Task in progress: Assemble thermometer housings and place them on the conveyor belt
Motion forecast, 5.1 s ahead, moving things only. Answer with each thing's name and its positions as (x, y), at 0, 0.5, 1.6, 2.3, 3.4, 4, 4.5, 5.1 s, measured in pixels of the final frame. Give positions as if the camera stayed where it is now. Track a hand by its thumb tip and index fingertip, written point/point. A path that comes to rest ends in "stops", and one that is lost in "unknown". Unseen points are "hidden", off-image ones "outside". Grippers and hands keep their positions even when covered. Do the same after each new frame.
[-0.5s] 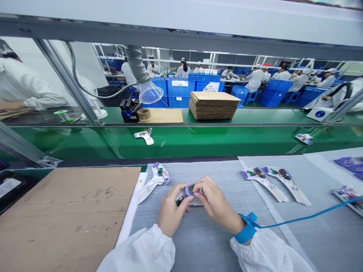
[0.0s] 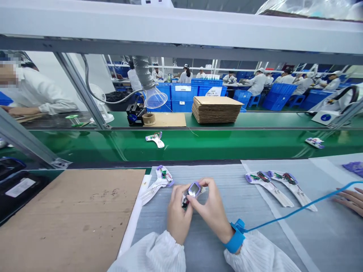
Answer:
white and purple thermometer housing: (192, 194) (190, 195) (193, 201) (235, 170) hidden hidden hidden hidden
white and purple thermometer housing: (156, 138) (156, 138) (156, 138) (188, 135) (185, 241) (188, 206) (191, 199) (192, 198)
left hand: (192, 197)/(192, 186) (196, 200)/(191, 184) (199, 201)/(201, 199) (186, 135)/(181, 133) (195, 219)/(194, 205) (197, 202)/(195, 195) stops
right hand: (192, 195)/(199, 185) (191, 204)/(198, 188) (198, 210)/(191, 190) (239, 175)/(239, 165) (197, 209)/(191, 210) (199, 201)/(193, 192) (200, 200)/(193, 191) (200, 199)/(196, 196)

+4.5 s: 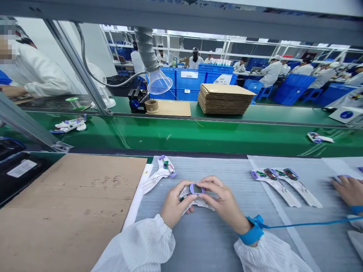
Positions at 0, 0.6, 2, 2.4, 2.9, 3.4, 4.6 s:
white and purple thermometer housing: (196, 196) (196, 196) (190, 194) (190, 192) (187, 193) (185, 195) (189, 193)
left hand: (196, 194)/(195, 186) (197, 194)/(196, 187) (195, 192)/(193, 186) (190, 191)/(191, 181) stops
right hand: (202, 194)/(196, 184) (202, 193)/(198, 190) (203, 191)/(201, 197) (192, 190)/(201, 179) (195, 197)/(201, 183) (192, 199)/(197, 184) (193, 199)/(199, 181)

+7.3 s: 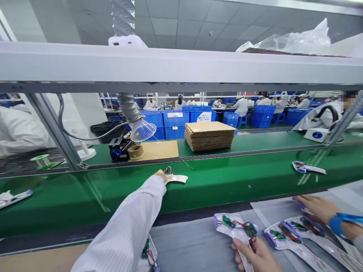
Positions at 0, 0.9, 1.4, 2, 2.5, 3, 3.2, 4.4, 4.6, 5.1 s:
white and purple thermometer housing: (237, 229) outside outside outside outside outside outside outside outside outside
white and purple thermometer housing: (172, 177) (187, 242) stops
left hand: (171, 175)/(169, 173) outside outside outside outside outside outside outside outside outside
right hand: (231, 239)/(234, 248) outside outside outside outside outside outside outside outside outside

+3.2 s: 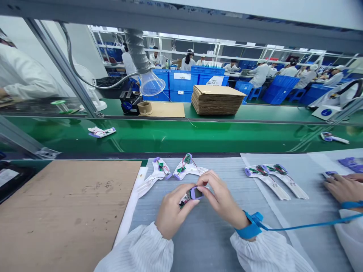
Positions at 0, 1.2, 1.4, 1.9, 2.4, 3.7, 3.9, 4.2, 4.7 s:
white and purple thermometer housing: (192, 195) (188, 190) (187, 189) (185, 193) (185, 193) (301, 152) (321, 160) (321, 160) hidden
white and purple thermometer housing: (102, 132) (102, 132) (102, 132) (102, 132) (102, 132) (170, 119) (184, 109) (233, 182) (198, 225)
left hand: (197, 200)/(199, 187) (193, 195)/(191, 180) (194, 192)/(183, 173) (197, 196)/(189, 178) (192, 195)/(191, 182) (169, 118)/(167, 114) (179, 102)/(177, 104) (193, 161)/(198, 161) (202, 202)/(201, 191)
right hand: (201, 186)/(199, 189) (192, 191)/(198, 179) (194, 194)/(201, 181) (191, 198)/(197, 187) (188, 198)/(194, 187) (296, 155)/(296, 152) (251, 152)/(255, 141) (206, 188)/(203, 173) (197, 193)/(192, 187)

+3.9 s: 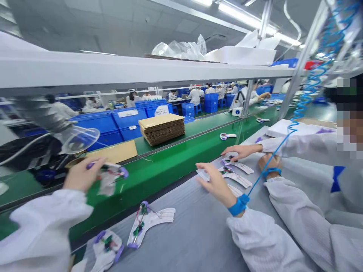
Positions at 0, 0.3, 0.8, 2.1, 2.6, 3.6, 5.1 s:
white and purple thermometer housing: (109, 175) (141, 271) outside outside outside outside outside
left hand: (111, 161)/(112, 162) (141, 225)/(149, 221) outside/(169, 255) (160, 266)/(160, 250) (165, 270)/(164, 251) (151, 266)/(147, 249) (162, 269)/(149, 252)
right hand: (199, 177)/(198, 165) (166, 252)/(160, 232) (157, 270)/(149, 264) (162, 261)/(151, 256) (161, 254)/(160, 255) (152, 266)/(154, 248) outside/(151, 254)

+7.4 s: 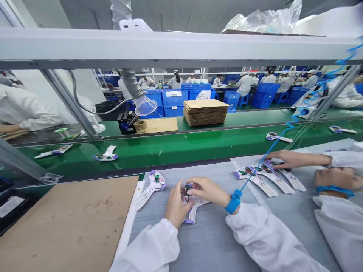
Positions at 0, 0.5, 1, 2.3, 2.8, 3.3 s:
white and purple thermometer housing: (191, 201) (187, 205) (187, 203) (189, 205) (185, 192) (184, 195)
left hand: (191, 201)/(186, 180) (190, 204)/(190, 194) (190, 198)/(190, 192) (193, 202)/(192, 194) (182, 196)/(184, 187) (192, 197)/(187, 184)
right hand: (189, 191)/(186, 186) (194, 197)/(189, 195) (191, 197)/(188, 191) (194, 191)/(192, 193) (186, 195)/(191, 185) (185, 198)/(190, 184)

